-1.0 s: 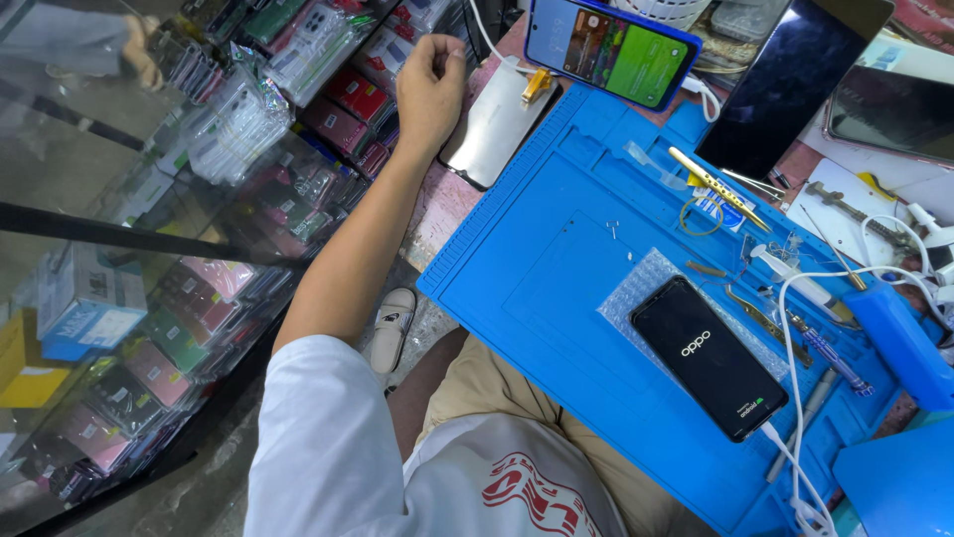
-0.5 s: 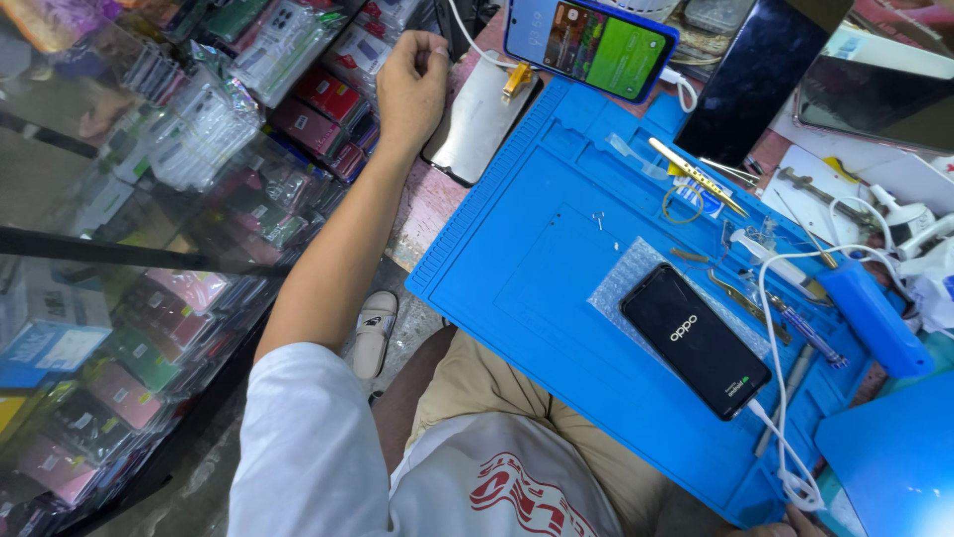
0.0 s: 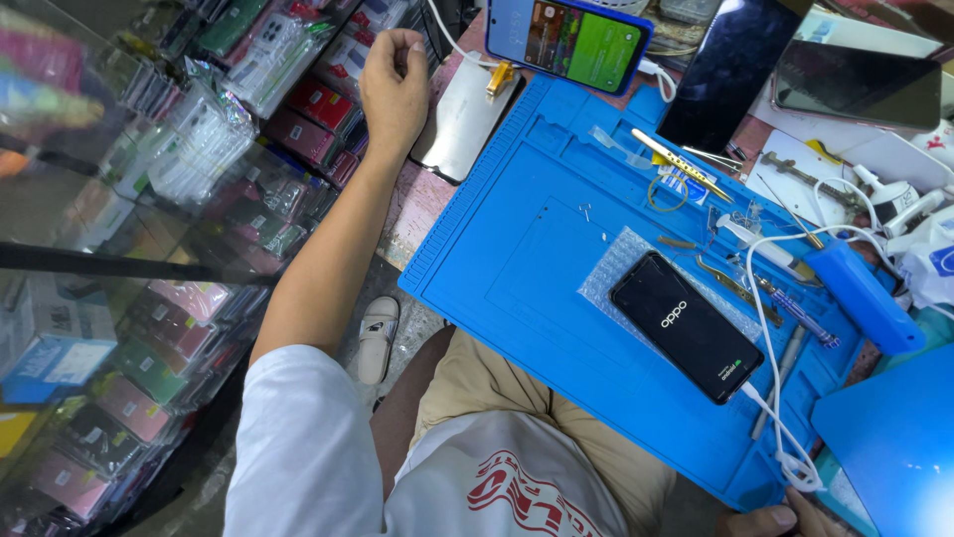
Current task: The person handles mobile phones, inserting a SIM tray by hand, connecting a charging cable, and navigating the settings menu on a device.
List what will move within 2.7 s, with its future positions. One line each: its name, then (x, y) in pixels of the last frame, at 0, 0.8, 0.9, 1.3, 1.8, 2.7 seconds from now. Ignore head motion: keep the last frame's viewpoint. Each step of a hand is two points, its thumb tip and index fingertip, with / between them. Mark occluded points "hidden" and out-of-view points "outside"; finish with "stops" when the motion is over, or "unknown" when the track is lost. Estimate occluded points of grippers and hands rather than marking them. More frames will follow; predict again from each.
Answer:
smartphone in blue case: (566, 40) (566, 40) (566, 40) (566, 40) (566, 40) (583, 13)
left hand: (419, 40)/(418, 38) (657, 152)/(672, 135) (684, 149)/(683, 136) outside outside (708, 28)/outside
right hand: (798, 510)/(799, 488) (785, 481)/(788, 474) (781, 473)/(785, 466) (777, 497)/(780, 488) (782, 491)/(783, 482) (787, 515)/(784, 502)

